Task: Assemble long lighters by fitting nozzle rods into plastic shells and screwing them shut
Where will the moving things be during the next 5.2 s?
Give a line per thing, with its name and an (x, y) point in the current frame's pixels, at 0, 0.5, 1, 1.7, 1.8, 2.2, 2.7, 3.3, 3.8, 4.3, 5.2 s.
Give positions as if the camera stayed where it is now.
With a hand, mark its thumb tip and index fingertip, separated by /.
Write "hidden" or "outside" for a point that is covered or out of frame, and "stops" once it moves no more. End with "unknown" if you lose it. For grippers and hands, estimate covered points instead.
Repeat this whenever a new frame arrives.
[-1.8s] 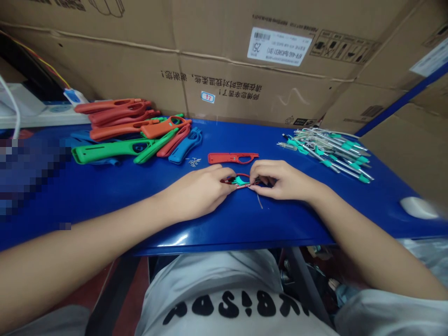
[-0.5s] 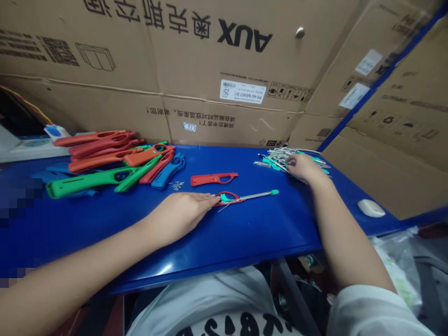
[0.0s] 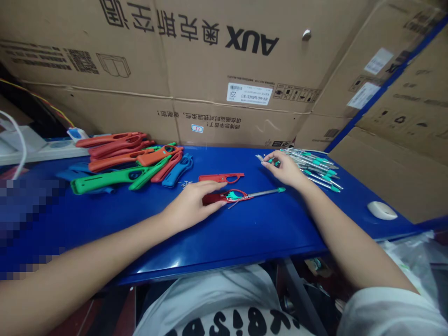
red lighter shell with nozzle rod: (231, 197) (220, 200) (222, 199) (225, 198) stops
small white and metal valve: (267, 161) (211, 180) (215, 180) (225, 189) (225, 190) (224, 190) (224, 188) (227, 187) stops
left hand: (226, 202)/(230, 187) (223, 184)/(219, 193) (218, 180)/(224, 189) (225, 190)/(227, 197) (226, 191)/(227, 199) (225, 190)/(223, 202) (223, 189)/(225, 190) (225, 192)/(227, 189) (224, 192)/(227, 186) (225, 194)/(229, 189) (224, 192)/(231, 186)
right hand: (261, 163)/(263, 163) (228, 204)/(224, 196) (231, 198)/(234, 198) (229, 191)/(230, 192) (229, 189)/(230, 191) (230, 190)/(230, 191) (227, 192)/(229, 191) (232, 187)/(231, 190) (230, 186)/(232, 193) (231, 189)/(235, 193) (232, 187)/(235, 189)

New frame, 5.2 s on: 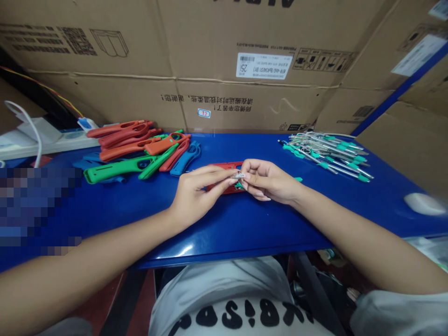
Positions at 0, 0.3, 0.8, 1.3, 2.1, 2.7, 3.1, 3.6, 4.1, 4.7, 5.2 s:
small white and metal valve: (239, 175) (239, 178) (240, 180) (238, 175) (240, 181) (237, 176) (235, 177) (227, 173) (233, 175) (234, 178) (233, 179)
left hand: (233, 181)/(241, 175) (233, 184)/(243, 177) (234, 186)/(244, 177) (234, 183)/(240, 176) (237, 190)/(238, 180) (237, 184)/(236, 176) (238, 180)/(238, 177) (230, 171)/(228, 177) (235, 179)/(235, 175) (236, 182)/(236, 178) (237, 182)/(237, 178)
right hand: (242, 176)/(245, 178) (242, 179)/(246, 181) (240, 179)/(244, 181) (240, 175)/(244, 180) (242, 174)/(246, 184) (245, 176)/(242, 170) (242, 168)/(241, 169) (242, 191)/(241, 191) (241, 185)/(240, 183) (241, 178)/(240, 178) (241, 178)/(242, 179)

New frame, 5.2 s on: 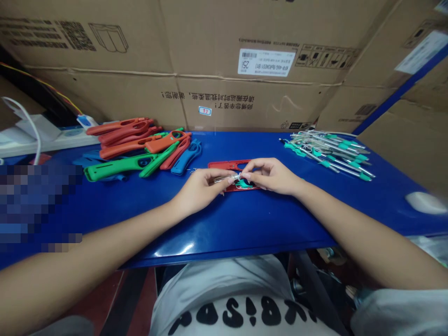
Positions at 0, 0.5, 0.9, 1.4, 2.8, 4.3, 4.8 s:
small white and metal valve: (234, 177) (235, 178) (236, 179) (236, 178) (237, 181) (229, 186) (230, 187)
left hand: (238, 180)/(238, 176) (238, 181)/(239, 178) (239, 182)/(240, 180) (239, 183)/(239, 179) (241, 184)/(240, 182) (228, 190)/(229, 186) (228, 188)/(231, 187)
right hand: (242, 176)/(243, 177) (242, 176)/(245, 178) (240, 178)/(243, 180) (240, 173)/(246, 177) (239, 175)/(246, 179) (243, 165)/(249, 175) (237, 181)/(240, 181)

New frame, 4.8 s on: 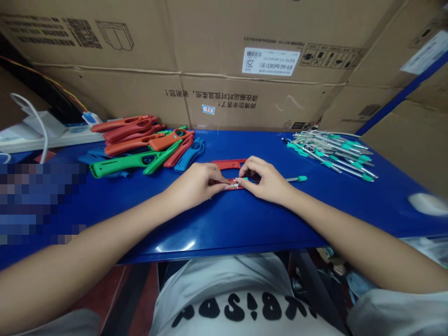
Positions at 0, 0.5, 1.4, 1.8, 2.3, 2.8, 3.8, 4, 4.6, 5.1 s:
red lighter shell with nozzle rod: (234, 185) (234, 186) (242, 183) (244, 184) (243, 184) (242, 184) (237, 185) (236, 185) (238, 186) (243, 184)
left hand: (231, 187)/(234, 185) (232, 186)/(230, 187) (236, 190)/(241, 182) (234, 189)/(247, 188) (235, 189)/(245, 190) (233, 187)/(231, 187) (227, 187)/(228, 187) (230, 188)/(229, 187) (230, 188)/(230, 187) (233, 192)/(244, 188)
right hand: (240, 180)/(242, 179) (239, 181)/(242, 179) (255, 186)/(254, 180) (256, 188)/(256, 187) (255, 185)/(255, 186) (255, 184)/(254, 185) (251, 190)/(238, 186) (250, 191)/(236, 187) (252, 190)/(238, 183) (260, 184)/(255, 185)

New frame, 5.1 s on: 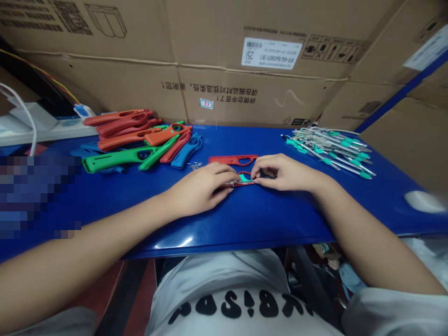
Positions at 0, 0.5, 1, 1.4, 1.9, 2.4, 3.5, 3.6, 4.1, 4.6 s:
red lighter shell with nozzle rod: (241, 180) (242, 179) (238, 180) (238, 180) (235, 182) (235, 182) (233, 165) (233, 171) (230, 161) (234, 169)
red lighter shell cover half: (232, 160) (232, 160) (236, 163) (239, 165) (236, 176) (235, 177) (233, 162) (233, 168) (230, 159) (234, 167)
left hand: (231, 188)/(242, 184) (230, 186)/(241, 183) (226, 172)/(234, 166) (227, 172)/(235, 159) (225, 187)/(227, 178) (223, 187)/(224, 181) (231, 165)/(230, 166) (234, 178)/(237, 168) (222, 166)/(224, 164) (223, 173)/(233, 162)
right hand: (258, 181)/(253, 182) (255, 173)/(243, 169) (254, 166)/(250, 163) (247, 161)/(250, 161) (246, 183)/(240, 171) (244, 186)/(238, 174) (251, 168)/(242, 162) (250, 170)/(241, 168) (268, 163)/(265, 142) (254, 174)/(252, 176)

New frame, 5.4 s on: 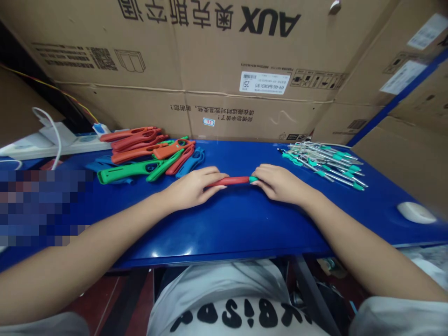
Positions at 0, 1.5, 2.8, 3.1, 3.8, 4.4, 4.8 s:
red lighter shell with nozzle rod: (234, 181) (239, 186) (246, 184) (247, 186) (254, 188) (241, 194) (241, 193)
red lighter shell cover half: (233, 179) (238, 184) (245, 183) (246, 184) (253, 187) (241, 193) (241, 192)
small thin screwdriver: hidden hidden hidden (328, 156) (283, 143) (208, 156) (202, 160)
left hand: (225, 187)/(232, 179) (226, 192)/(234, 178) (225, 191)/(239, 180) (225, 192)/(241, 184) (231, 196)/(247, 189) (229, 202)/(247, 192) (230, 200)/(248, 192)
right hand: (253, 182)/(253, 185) (256, 184)/(259, 183) (314, 173)/(317, 169) (317, 164)/(324, 163) (289, 125)/(291, 130) (197, 146)/(206, 154) (201, 145)/(208, 153)

